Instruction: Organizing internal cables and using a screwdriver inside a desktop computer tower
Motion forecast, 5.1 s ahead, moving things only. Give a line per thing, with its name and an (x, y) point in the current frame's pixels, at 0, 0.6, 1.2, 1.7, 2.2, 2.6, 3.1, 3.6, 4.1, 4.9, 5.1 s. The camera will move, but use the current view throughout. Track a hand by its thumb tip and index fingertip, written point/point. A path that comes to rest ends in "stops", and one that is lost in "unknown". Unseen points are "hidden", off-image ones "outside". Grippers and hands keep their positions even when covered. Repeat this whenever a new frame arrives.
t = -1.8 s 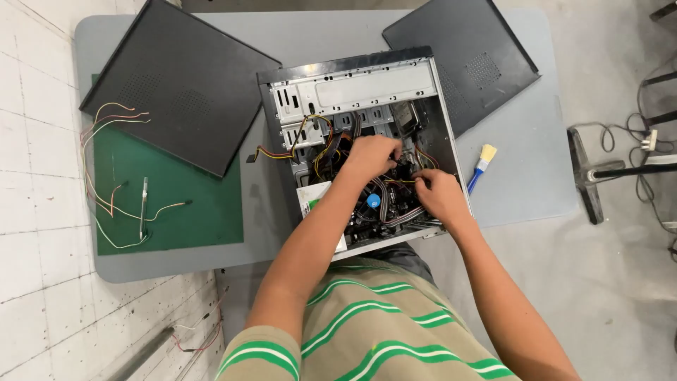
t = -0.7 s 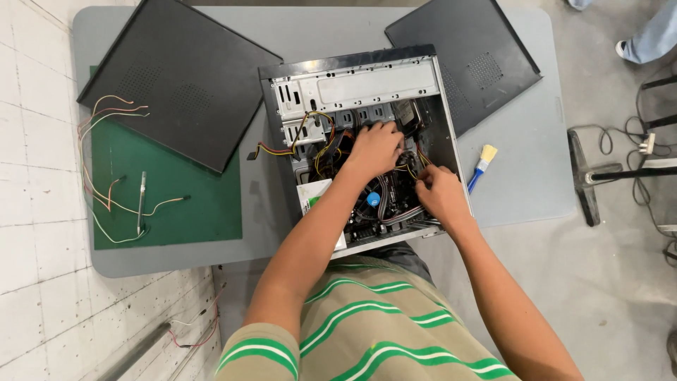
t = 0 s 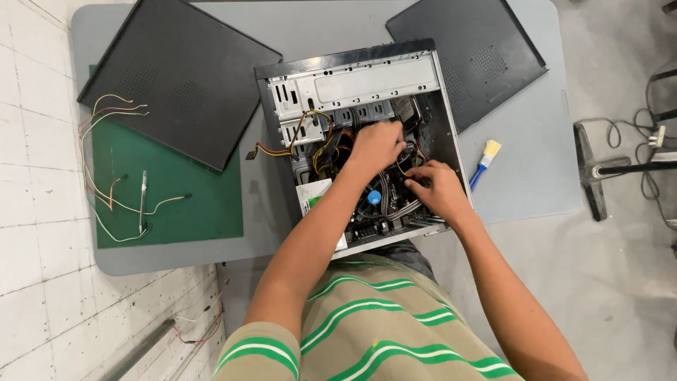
thin yellow, red and black wire bundle: (408, 167) (410, 166) (410, 165) (408, 160) (410, 161) (414, 167) (409, 159) (411, 149) stops
left hand: (403, 145)/(396, 141) (405, 144)/(406, 142) (406, 150)/(407, 148) (413, 140)/(397, 148) (414, 150)/(417, 152) (420, 165)/(406, 170) (398, 144)/(394, 150) (408, 134)/(411, 128) (403, 130)/(411, 121) (408, 66)/(386, 45) (407, 67)/(387, 46)
right hand: (407, 181)/(407, 173) (413, 174)/(415, 173) (413, 168)/(417, 164) (409, 162)/(417, 143) (461, 131)/(427, 143) (454, 147)/(440, 149) (422, 142)/(417, 141) (420, 141)/(413, 144) (421, 143)/(424, 147) stops

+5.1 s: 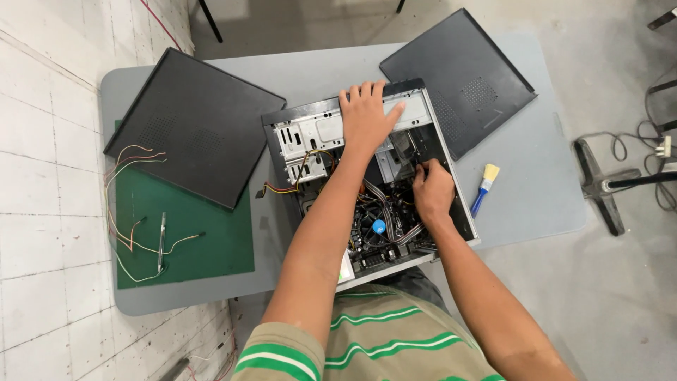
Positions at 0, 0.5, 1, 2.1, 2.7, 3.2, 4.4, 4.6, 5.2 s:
thin yellow, red and black wire bundle: (416, 177) (416, 176) (415, 176) (417, 198) stops
yellow and red power cable with black connector: (281, 190) (281, 190) (281, 190) (281, 190) (281, 190) (309, 207) (335, 204) stops
left hand: (402, 102)/(382, 85) (401, 103)/(383, 86) (401, 104)/(383, 85) (382, 123)/(378, 108) (346, 233)/(336, 213) (335, 201)/(315, 207) (372, 260)/(364, 261) (377, 264)/(368, 263) (379, 267)/(370, 265)
right hand: (421, 168)/(422, 169) (423, 165)/(422, 168) (421, 164)/(421, 164) (428, 212)/(432, 201) (436, 201)/(453, 188) (439, 200)/(453, 188) (443, 204)/(453, 193) (459, 204)/(458, 194) (463, 207)/(472, 196)

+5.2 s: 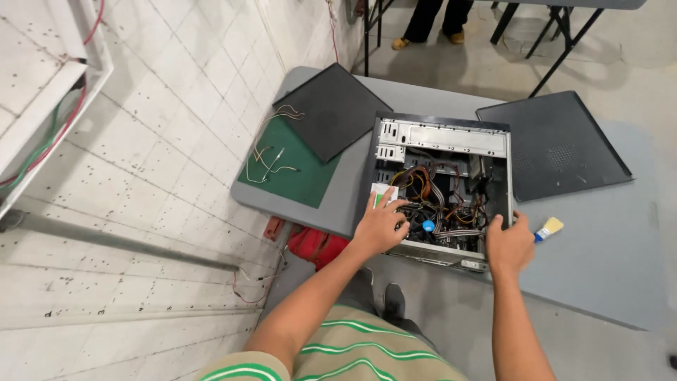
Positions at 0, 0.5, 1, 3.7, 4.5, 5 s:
left hand: (409, 224)/(403, 226) (408, 223)/(403, 224) (397, 227)/(402, 222) (401, 203)/(405, 184) (401, 203)/(406, 194) (296, 165)/(297, 155)
right hand: (502, 220)/(516, 217) (429, 217)/(431, 216) (417, 222)/(421, 234) unknown

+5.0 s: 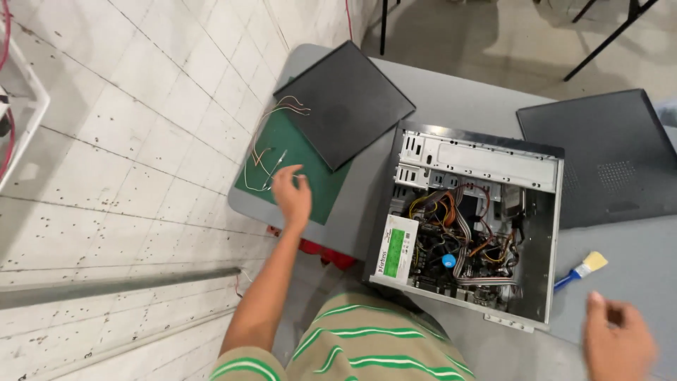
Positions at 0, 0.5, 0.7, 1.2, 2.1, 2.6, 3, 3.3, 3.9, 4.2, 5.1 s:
black and orange screwdriver: hidden hidden hidden (577, 265) (491, 201) (483, 188) (478, 186) (483, 184) (452, 178) (449, 189) (473, 195)
left hand: (299, 178)/(301, 167) (433, 216)/(414, 174) (419, 229)/(420, 203) (416, 225)/(416, 206) (440, 174)/(434, 140) (437, 174)/(432, 140) (435, 174)/(431, 140) stops
right hand: (597, 297)/(601, 308) (576, 286)/(578, 284) (528, 280)/(529, 274) (570, 271)/(590, 274) (495, 191)/(470, 199) (489, 176)/(465, 187) (483, 175)/(461, 186) (486, 174)/(465, 185) (459, 161)/(446, 164) (449, 164)/(436, 198) (458, 175)/(476, 181)

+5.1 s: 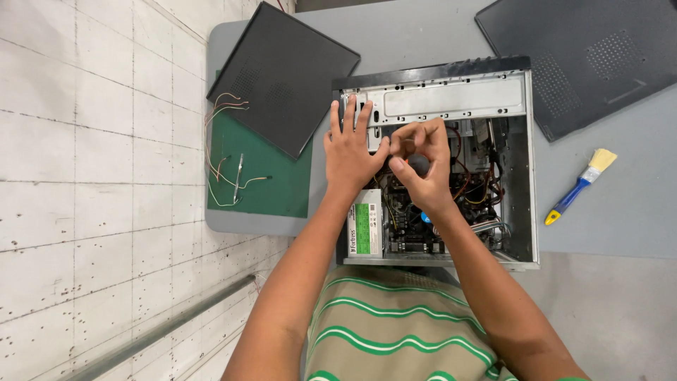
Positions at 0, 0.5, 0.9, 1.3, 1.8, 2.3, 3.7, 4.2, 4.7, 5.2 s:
black and orange screwdriver: (416, 166) (412, 139) (411, 158) (395, 152) (396, 156) (404, 162) (381, 150) (419, 162) (657, 106) (625, 76)
left hand: (385, 140)/(370, 102) (384, 140)/(369, 103) (386, 141)/(370, 102) (387, 142)/(370, 102) (385, 147)/(370, 102) (385, 144)/(371, 102) (383, 144)/(369, 104) (388, 139)/(371, 102) (439, 144)/(420, 103) (514, 142)/(502, 71)
right hand: (391, 150)/(416, 147) (430, 137)/(417, 101) (388, 156)/(398, 136) (384, 147)/(379, 130) (395, 153)/(378, 155) (379, 152)/(395, 146) (380, 148)/(359, 130) (398, 155)/(407, 153) outside outside/(650, 54)

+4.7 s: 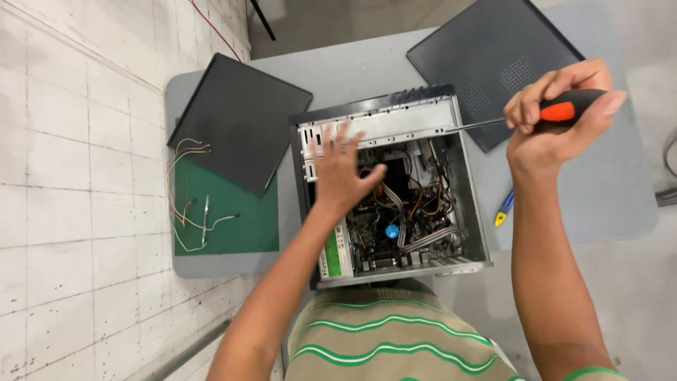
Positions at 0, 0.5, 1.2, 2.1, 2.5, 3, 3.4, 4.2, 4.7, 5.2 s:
black and orange screwdriver: (529, 116) (502, 97) (469, 77) (476, 73) (476, 69) (471, 77) (472, 76) (496, 99) (483, 87) (480, 87)
left hand: (386, 165)/(364, 132) (450, 156)/(428, 99) (451, 160)/(426, 100) (436, 160)/(430, 91) (436, 160)/(430, 93) (436, 160)/(425, 100) (437, 160)/(430, 92) (443, 160)/(435, 92) stops
right hand: (619, 99)/(556, 90) (567, 65)/(517, 79) (500, 34)/(453, 50) (489, 28)/(468, 65) (481, 26)/(470, 60) (469, 56)/(470, 90) (493, 25)/(474, 65) (510, 95)/(531, 80) (500, 81)/(518, 78) (499, 78)/(514, 84)

